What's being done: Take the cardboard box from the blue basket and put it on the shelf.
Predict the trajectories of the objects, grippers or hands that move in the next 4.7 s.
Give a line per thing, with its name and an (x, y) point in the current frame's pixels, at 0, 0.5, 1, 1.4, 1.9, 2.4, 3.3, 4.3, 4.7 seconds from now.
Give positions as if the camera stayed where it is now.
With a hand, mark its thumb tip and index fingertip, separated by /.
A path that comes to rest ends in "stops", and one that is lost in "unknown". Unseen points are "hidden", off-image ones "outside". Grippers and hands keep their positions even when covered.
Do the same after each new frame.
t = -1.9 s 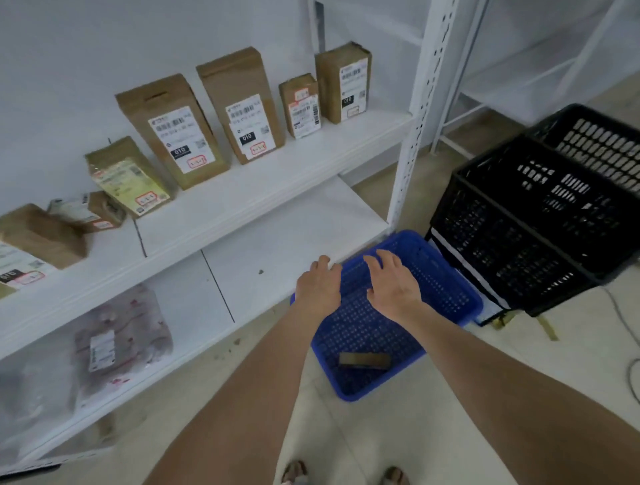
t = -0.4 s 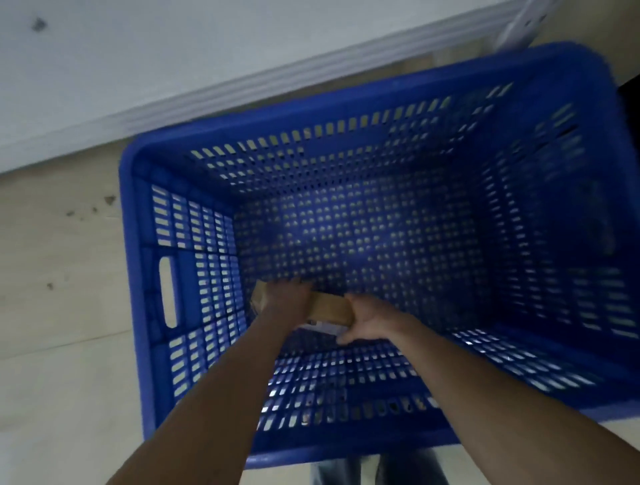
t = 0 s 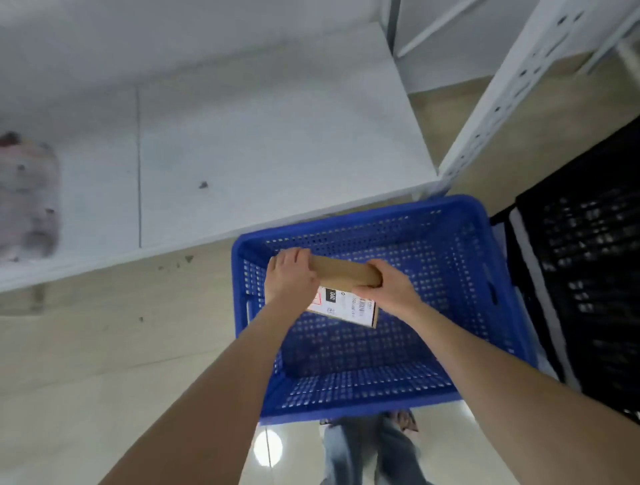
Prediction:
flat cardboard box labeled 060, 3-3-6: (338, 288) (290, 144) hidden hidden hidden hidden hidden hidden outside
left hand: (312, 272)/(307, 247) (126, 54)/(128, 93) unknown
right hand: (353, 289)/(361, 268) (417, 58)/(411, 108) unknown

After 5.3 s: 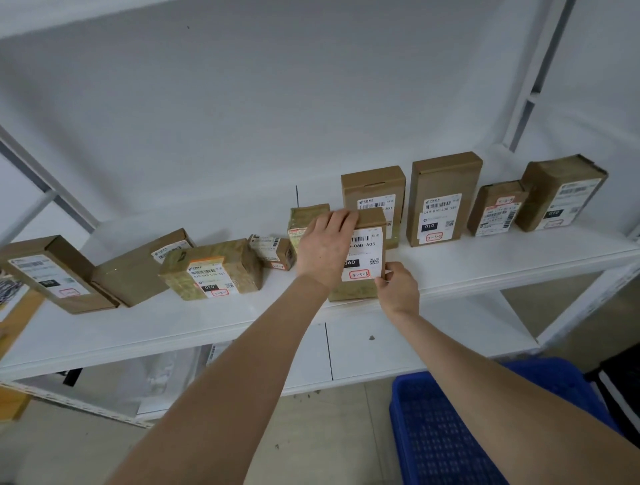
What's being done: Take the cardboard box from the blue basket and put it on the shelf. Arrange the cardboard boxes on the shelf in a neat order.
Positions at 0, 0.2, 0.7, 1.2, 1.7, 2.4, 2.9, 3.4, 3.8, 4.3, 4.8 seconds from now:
flat cardboard box labeled 060, 3-3-6: (356, 255) (355, 255) (356, 255) (349, 245) (344, 235) (341, 229) (341, 228) (334, 230) stops
left hand: (341, 266)/(348, 219) (342, 270)/(348, 218) (337, 259)/(345, 214) (330, 246)/(338, 205) (324, 238)/(331, 196) (324, 225)/(330, 195) (326, 228)/(333, 191) (438, 297)/(455, 261) (531, 373)/(549, 338) (548, 397)/(558, 365) (457, 329)/(464, 293)
right hand: (380, 276)/(382, 267) (379, 276)/(386, 250) (373, 249)/(367, 210) (366, 236)/(362, 202) (361, 227)/(357, 195) (362, 235)/(369, 190) (362, 241)/(378, 192) (474, 302)/(502, 254) (557, 386)/(585, 341) (602, 434)/(624, 393) (502, 347)/(512, 305)

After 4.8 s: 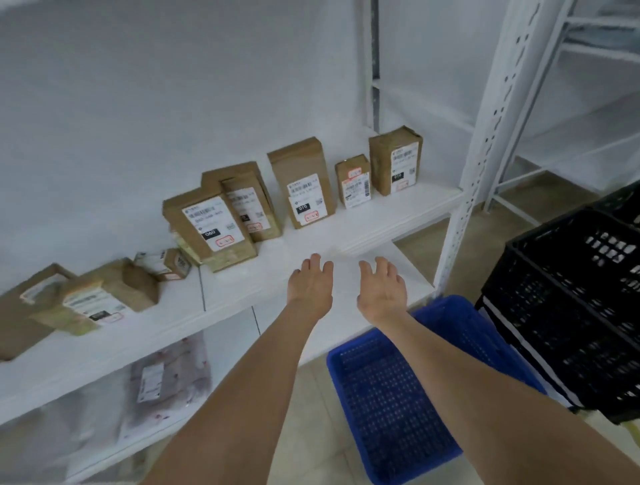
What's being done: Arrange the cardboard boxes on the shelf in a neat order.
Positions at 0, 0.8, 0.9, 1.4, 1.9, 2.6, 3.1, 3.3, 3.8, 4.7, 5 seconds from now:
left hand: (324, 288)/(327, 257) outside outside unknown
right hand: (362, 293)/(364, 258) outside outside unknown

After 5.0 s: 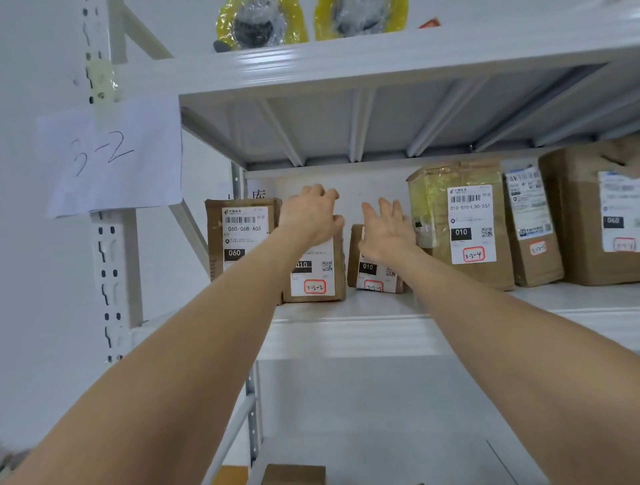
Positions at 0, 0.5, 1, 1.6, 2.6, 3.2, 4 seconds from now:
small cardboard box labeled 010, 3-2-3: (376, 262) (374, 261) (376, 259) (376, 261) (376, 258) (372, 265) (353, 253)
left hand: (341, 209)/(333, 187) (342, 224)/(330, 210) (351, 229)/(354, 213) (361, 226)/(368, 221) (364, 226)/(368, 219) (371, 212)/(371, 199) (496, 170)/(467, 155)
right hand: (367, 238)/(368, 199) (359, 241)/(361, 220) (390, 234)/(377, 225) (404, 233)/(391, 223) (412, 231)/(408, 227) (392, 217)/(398, 203) (505, 190)/(507, 158)

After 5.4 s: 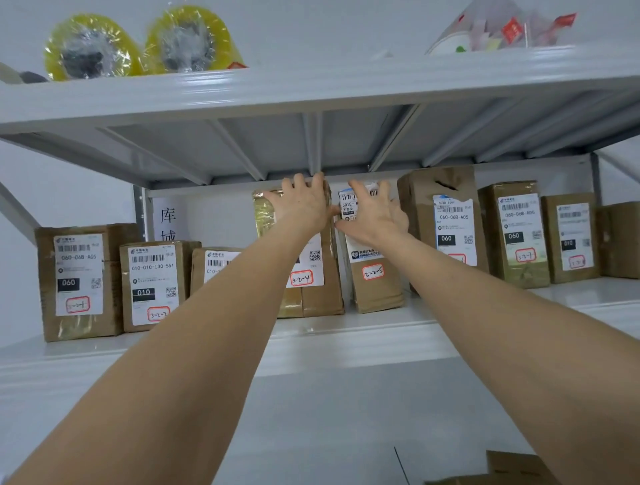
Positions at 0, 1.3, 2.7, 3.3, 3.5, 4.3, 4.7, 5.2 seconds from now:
large yellow-taped cardboard box labeled 3-2-4: (298, 252) (282, 249) stops
narrow cardboard box labeled 3-2-5: (368, 250) (356, 239) stops
tall torn cardboard box labeled 3-2-6: (447, 228) (447, 228) (433, 237) (438, 237) (430, 237) (447, 233) (442, 235) (437, 234)
yellow-taped cardboard box labeled 3-2-7: (516, 235) (516, 235) (507, 237) (513, 238) (503, 239) (501, 229) stops
left hand: (339, 204)/(318, 173) (431, 214)/(429, 182) (479, 191)/(457, 162) (481, 195)/(459, 162) (475, 192)/(452, 159) (444, 149)/(445, 132) (478, 184)/(464, 144) (495, 173)/(487, 140)
right hand: (336, 216)/(353, 179) (451, 224)/(459, 181) (477, 205)/(482, 180) (484, 205)/(493, 177) (477, 203)/(486, 176) (500, 188)/(511, 159) (506, 190)/(516, 159) (514, 203)/(523, 169)

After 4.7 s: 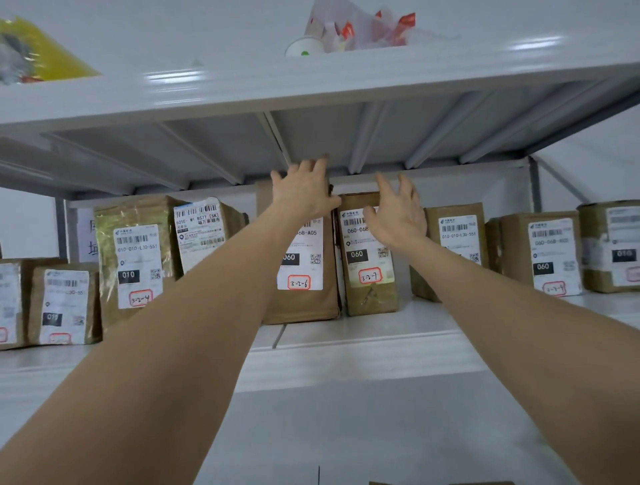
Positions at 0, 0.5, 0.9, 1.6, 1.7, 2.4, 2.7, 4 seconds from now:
cardboard box labeled 010, 3-2-8: (453, 243) (453, 243) (453, 243) (457, 254) (459, 253) (437, 257) (434, 257) (430, 259)
cardboard box labeled 060, 3-2-9: (540, 255) (540, 255) (540, 255) (543, 258) (541, 257) (510, 259) (505, 260) (495, 261)
left hand: (335, 197)/(324, 154) (351, 186)/(342, 150) (472, 222)/(463, 181) (484, 230)/(463, 200) (488, 223)/(465, 199) (476, 221)/(443, 201) (463, 214)/(439, 200) (462, 211)/(443, 197)
right hand: (368, 203)/(381, 169) (377, 216)/(390, 180) (518, 212)/(527, 179) (518, 244)/(522, 210) (514, 243)/(518, 210) (482, 245)/(488, 211) (482, 248)/(485, 214) (478, 245)/(481, 214)

